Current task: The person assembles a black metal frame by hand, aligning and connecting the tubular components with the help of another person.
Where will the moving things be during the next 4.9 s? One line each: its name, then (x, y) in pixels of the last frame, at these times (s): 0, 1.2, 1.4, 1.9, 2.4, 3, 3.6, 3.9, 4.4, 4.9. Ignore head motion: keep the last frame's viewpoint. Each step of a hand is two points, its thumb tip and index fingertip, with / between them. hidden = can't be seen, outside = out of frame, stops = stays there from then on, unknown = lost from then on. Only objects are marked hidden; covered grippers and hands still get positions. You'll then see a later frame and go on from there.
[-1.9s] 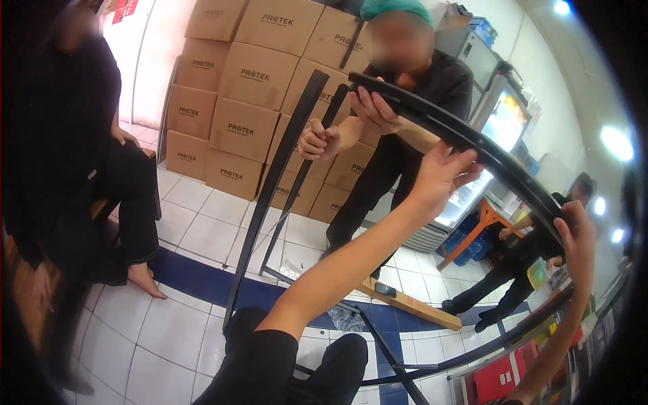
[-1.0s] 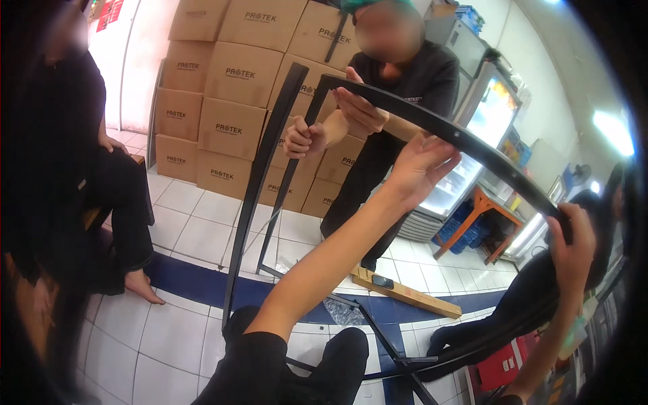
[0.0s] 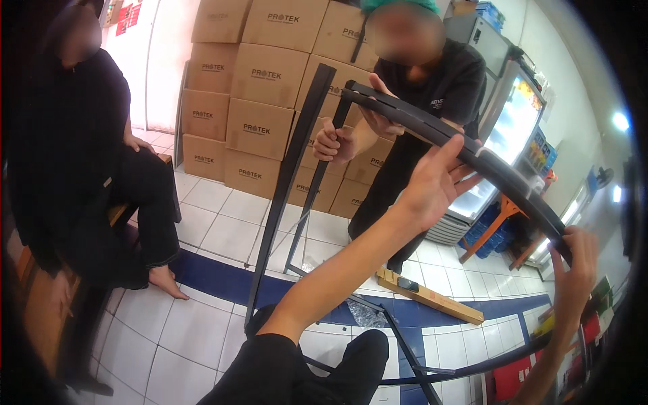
black metal crossbar with white handle: (486, 164) (481, 192) (466, 208) (463, 201) (454, 235) (436, 248) (431, 239) (453, 215) (468, 186) (470, 174)
left hand: (455, 141)/(469, 138) (456, 182)/(460, 173) (335, 115)/(331, 105) (394, 159)/(399, 160) (400, 168)/(417, 149) (388, 203)/(405, 143) (384, 170)/(401, 165) (411, 151)/(419, 151) (413, 128)/(421, 129) (431, 124)/(434, 125)
right hand: (560, 249)/(570, 240) (553, 283)/(560, 270) (550, 286)/(557, 272) (554, 280)/(561, 270) (516, 325)/(535, 313) (496, 339)/(503, 338) (492, 330)/(503, 323) (515, 322)/(524, 304) (540, 283)/(547, 262) (537, 265)/(546, 246)

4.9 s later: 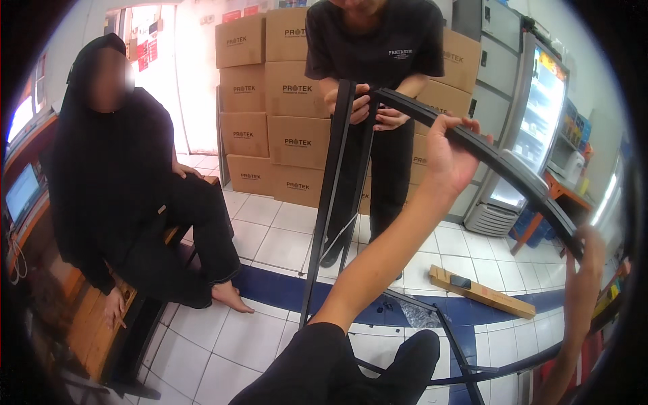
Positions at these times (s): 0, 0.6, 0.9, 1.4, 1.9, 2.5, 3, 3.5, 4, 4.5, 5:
black metal crossbar with white handle: (501, 163) (514, 173) (510, 164) (508, 159) (506, 164) stops
left hand: (455, 118)/(459, 118) (461, 112)/(460, 122) (455, 109)/(453, 117) (465, 107)/(459, 113) (461, 113)/(458, 120) (463, 114)/(459, 120) (462, 116)/(462, 124) (462, 118)/(460, 125) (461, 123)/(462, 126) (352, 85)/(348, 89) (356, 87)/(372, 102)
right hand: (578, 252)/(584, 230) (534, 266)/(536, 258) (563, 207)/(550, 184) (559, 201)/(548, 183) (558, 199)/(545, 183) (561, 199)/(548, 182) (556, 204)/(544, 189) (553, 207)/(541, 192) (554, 206)/(542, 191) (551, 203)/(540, 189) (552, 199)/(540, 187)

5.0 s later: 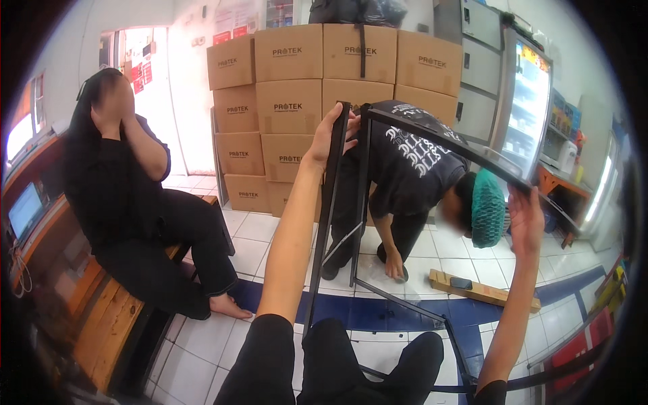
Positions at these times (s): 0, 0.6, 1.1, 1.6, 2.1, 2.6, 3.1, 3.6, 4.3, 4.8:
black metal crossbar with white handle: (486, 164) (487, 171) (486, 177) (485, 177) (488, 165) (490, 166) (494, 167) (498, 175) stops
black metal frame with upright tube: (325, 218) (328, 220) (331, 223) (337, 221) stops
left hand: (337, 104)/(353, 116) (345, 110)/(366, 115) (354, 113)/(358, 120) (366, 117)/(368, 124) (373, 116)/(375, 124) (370, 116)/(368, 125) (373, 117)/(375, 124) (372, 120)/(373, 124) stops
right hand: (536, 189)/(524, 179) (536, 196)/(524, 186) (531, 201)/(520, 192) (526, 200)/(517, 191) (534, 189)/(523, 180) (535, 192)/(525, 186) (542, 194)/(531, 182) (540, 199)/(532, 189) (540, 196)/(530, 183) (541, 196)/(531, 183)

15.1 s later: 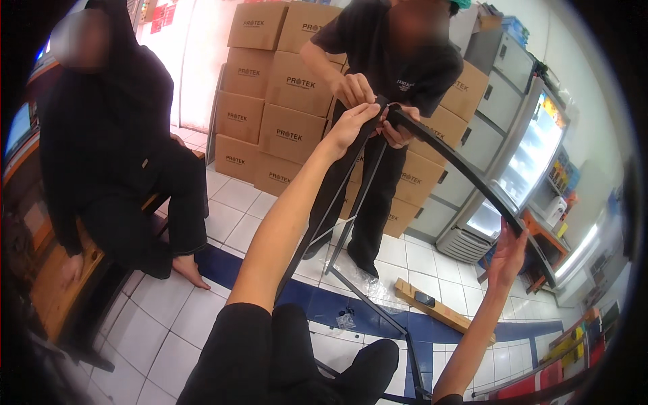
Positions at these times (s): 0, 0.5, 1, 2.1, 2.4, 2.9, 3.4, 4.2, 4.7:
right hand: (527, 233)/(518, 218) (526, 232)/(518, 217) (529, 231)/(521, 215) (533, 225)/(526, 211) (532, 225)/(525, 211) (531, 225)/(524, 211) (530, 225)/(523, 211) (533, 219)/(520, 212) (532, 219)/(521, 211)

